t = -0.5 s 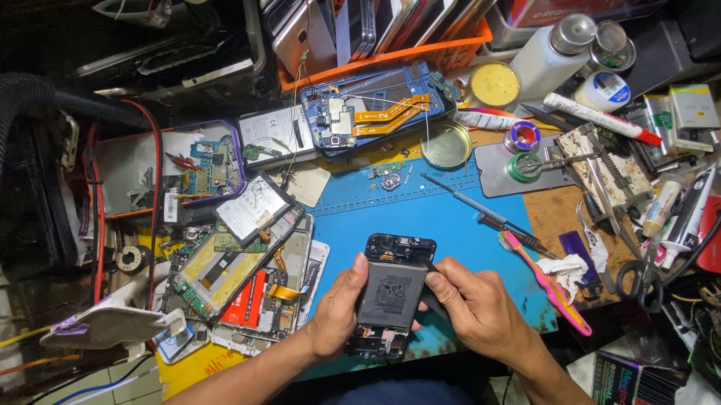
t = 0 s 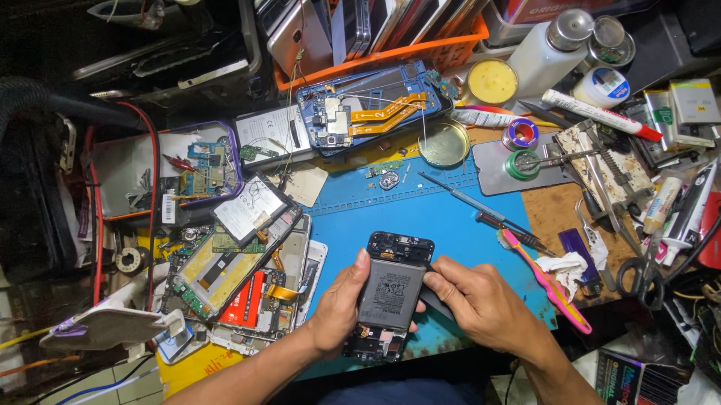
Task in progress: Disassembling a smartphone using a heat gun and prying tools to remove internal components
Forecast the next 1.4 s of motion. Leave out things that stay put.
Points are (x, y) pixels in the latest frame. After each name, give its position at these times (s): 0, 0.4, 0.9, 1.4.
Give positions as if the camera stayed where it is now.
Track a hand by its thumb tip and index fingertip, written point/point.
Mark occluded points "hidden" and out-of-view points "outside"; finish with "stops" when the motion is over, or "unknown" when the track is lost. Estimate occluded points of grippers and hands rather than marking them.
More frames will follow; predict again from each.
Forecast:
right hand: (428, 279)/(448, 297) (429, 283)/(451, 299) (432, 282)/(447, 300) (424, 279)/(431, 297)

